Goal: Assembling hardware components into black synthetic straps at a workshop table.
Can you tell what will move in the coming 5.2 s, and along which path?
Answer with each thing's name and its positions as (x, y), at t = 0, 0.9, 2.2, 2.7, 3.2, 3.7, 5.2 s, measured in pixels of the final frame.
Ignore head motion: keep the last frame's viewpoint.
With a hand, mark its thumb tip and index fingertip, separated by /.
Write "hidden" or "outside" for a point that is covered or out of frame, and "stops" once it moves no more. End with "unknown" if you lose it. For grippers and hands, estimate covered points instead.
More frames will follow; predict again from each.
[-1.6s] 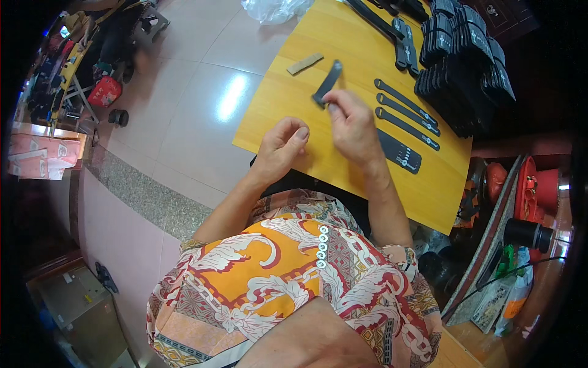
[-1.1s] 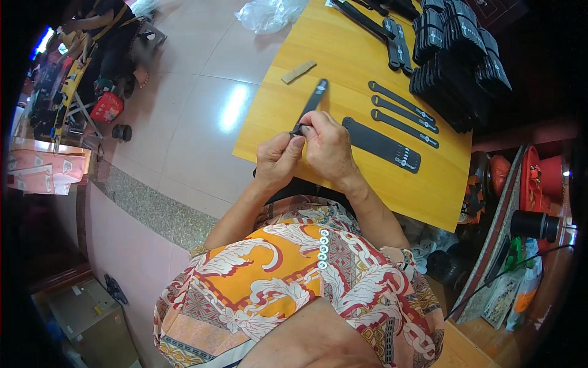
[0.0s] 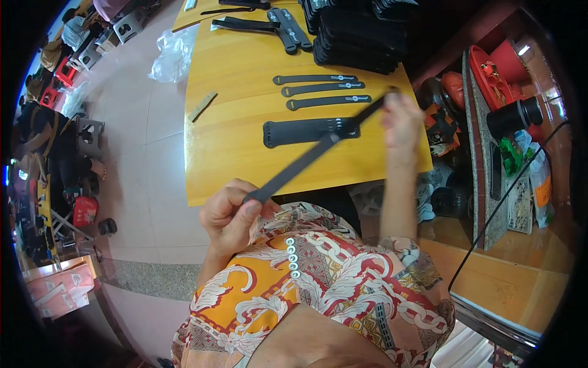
black strap with white logo: (294, 168) (315, 198) (312, 144) (309, 144) (310, 144) (310, 144) hidden
black strap with white logo: (364, 114) (396, 115) (396, 115) (396, 115) (396, 115) (396, 115) (315, 151)
left hand: (256, 201)/(256, 207) (279, 213)/(277, 210) (263, 149)/(263, 146) (263, 148)/(260, 147) (264, 148)/(260, 147) (264, 150)/(256, 150) (265, 153)/(265, 149)
right hand: (390, 97)/(391, 102) (361, 143)/(366, 129) (357, 138)/(358, 137) (355, 138)/(358, 139) (354, 139)/(358, 141) (357, 138)/(363, 134) (361, 144)/(361, 140)

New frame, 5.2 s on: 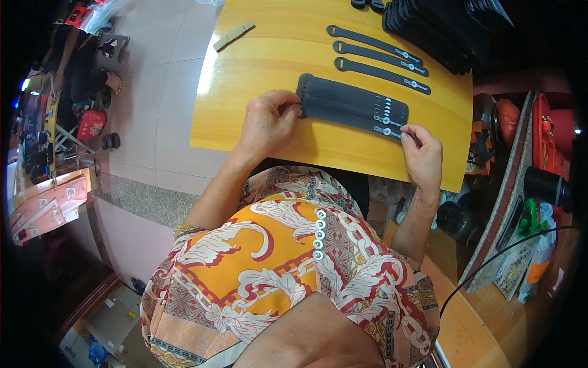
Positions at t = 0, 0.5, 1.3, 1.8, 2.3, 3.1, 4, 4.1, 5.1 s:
black strap with white logo: (383, 74) (383, 74) (383, 74) (383, 74) (389, 111) (349, 121) stops
left hand: (294, 106)/(295, 101) (295, 102)/(294, 99) (297, 102)/(288, 99) (290, 100)/(280, 99) (310, 116)/(308, 98) (295, 112)/(294, 111) (292, 107)/(288, 107) (292, 108)/(288, 106) (285, 100)/(275, 102)
right hand: (403, 134)/(404, 130) (401, 129)/(404, 128) (398, 127)/(407, 128) (387, 85)/(389, 81) (390, 108)/(387, 104) (401, 132)/(401, 130) (400, 129)/(402, 131) (400, 129)/(402, 131) (373, 58)/(370, 53)

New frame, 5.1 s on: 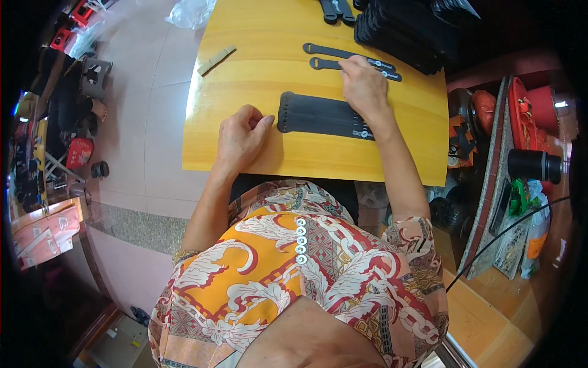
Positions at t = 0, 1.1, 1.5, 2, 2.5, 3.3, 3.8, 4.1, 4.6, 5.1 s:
black strap with white logo: (356, 67) (364, 94) (370, 112) (323, 142) (317, 139) (332, 135) stops
left hand: (268, 118)/(259, 121) (323, 79)/(319, 70) (334, 126)/(345, 103) (269, 138)/(271, 132) (270, 150)/(276, 142) (277, 133)/(274, 129) (275, 131)/(271, 126) (278, 132)/(272, 127) (274, 131)/(269, 126) (274, 122)/(265, 121)
right hand: (348, 70)/(345, 65) (364, 112)/(361, 105) (386, 130)/(385, 123) (376, 163)/(377, 159) (365, 155)/(367, 155) (385, 141)/(385, 136) (381, 139)/(381, 136) (382, 140)/(382, 137) (380, 140)/(381, 138) (377, 131)/(382, 127)

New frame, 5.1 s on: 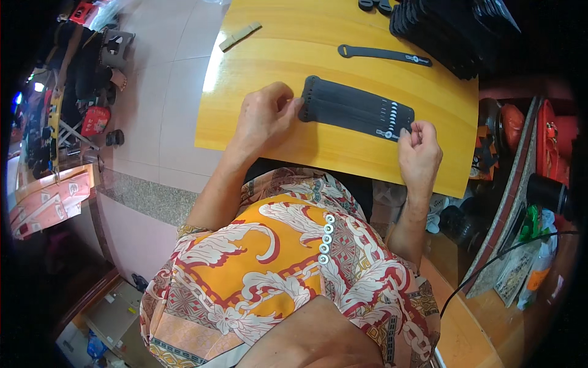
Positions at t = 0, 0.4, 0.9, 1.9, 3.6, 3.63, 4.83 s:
black strap with white logo: (385, 54) (385, 54) (385, 54) (385, 54) (351, 151) (350, 150) (353, 131)
small flat wooden stick: (241, 37) (241, 37) (285, 96) (299, 98) (273, 70) stops
left hand: (298, 106)/(289, 104) (276, 67)/(282, 57) (279, 102)/(282, 90) (293, 101)/(299, 90) (300, 142)/(301, 139) (300, 142)/(302, 139) (298, 117)/(295, 115)
right hand: (404, 130)/(411, 128) (371, 115)/(376, 116) (370, 115)/(375, 114) (371, 113)/(377, 112) (401, 164)/(403, 156) (403, 163)/(404, 155) (404, 142)/(407, 143)

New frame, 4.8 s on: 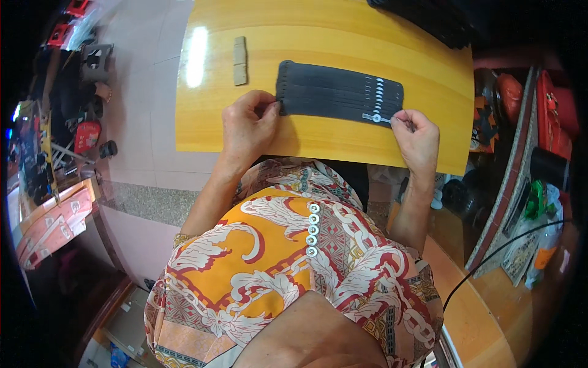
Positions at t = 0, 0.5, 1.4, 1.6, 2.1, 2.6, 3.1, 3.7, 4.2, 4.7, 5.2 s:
small flat wooden stick: (241, 61) (241, 61) (241, 61) (241, 61) (241, 61) (242, 63) (276, 84) stops
left hand: (275, 104)/(273, 102) (274, 104)/(272, 102) (275, 99)/(269, 94) (293, 84)/(291, 71) (347, 122)/(349, 81) (239, 59)/(244, 38) (270, 90)/(273, 58) (273, 88)/(281, 59) (275, 90)/(279, 60) (274, 91)/(274, 58) (273, 87)/(276, 54)
right hand: (394, 118)/(396, 119) (393, 118)/(396, 119) (398, 115)/(407, 111) (386, 90)/(391, 88) (378, 74)/(378, 73) (395, 69)/(391, 68) (387, 65)/(385, 64) (388, 64)/(385, 63) (385, 63)/(383, 63) (381, 63)/(380, 63) (380, 59)/(379, 58)

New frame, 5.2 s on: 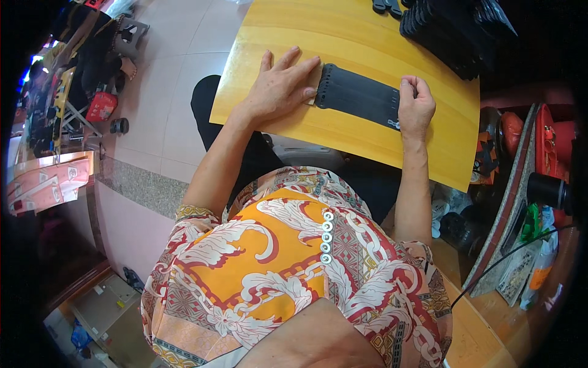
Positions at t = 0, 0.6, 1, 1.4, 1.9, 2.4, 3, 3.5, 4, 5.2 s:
sheet of overlapping black straps: (366, 97) (366, 97) (366, 97) (366, 97) (372, 102) (378, 73) (456, 53) (475, 32) (462, 30) (456, 32)
left hand: (310, 88)/(319, 60) (310, 79)/(317, 61) (376, 104)/(381, 77) (340, 62)/(349, 51) (305, 79)/(310, 59) (310, 84)/(315, 65) (334, 40)/(347, 44) outside/(421, 2) outside/(418, 1) (419, 5)/outside
right hand: (405, 80)/(403, 80) (451, 88)/(444, 79) (414, 85)/(410, 85) (421, 102)/(424, 101) (409, 111)/(415, 114) (410, 80)/(416, 78) (507, 83)/(502, 76) (504, 60)/(499, 59) (489, 53)/(488, 56) (483, 56)/(481, 51)

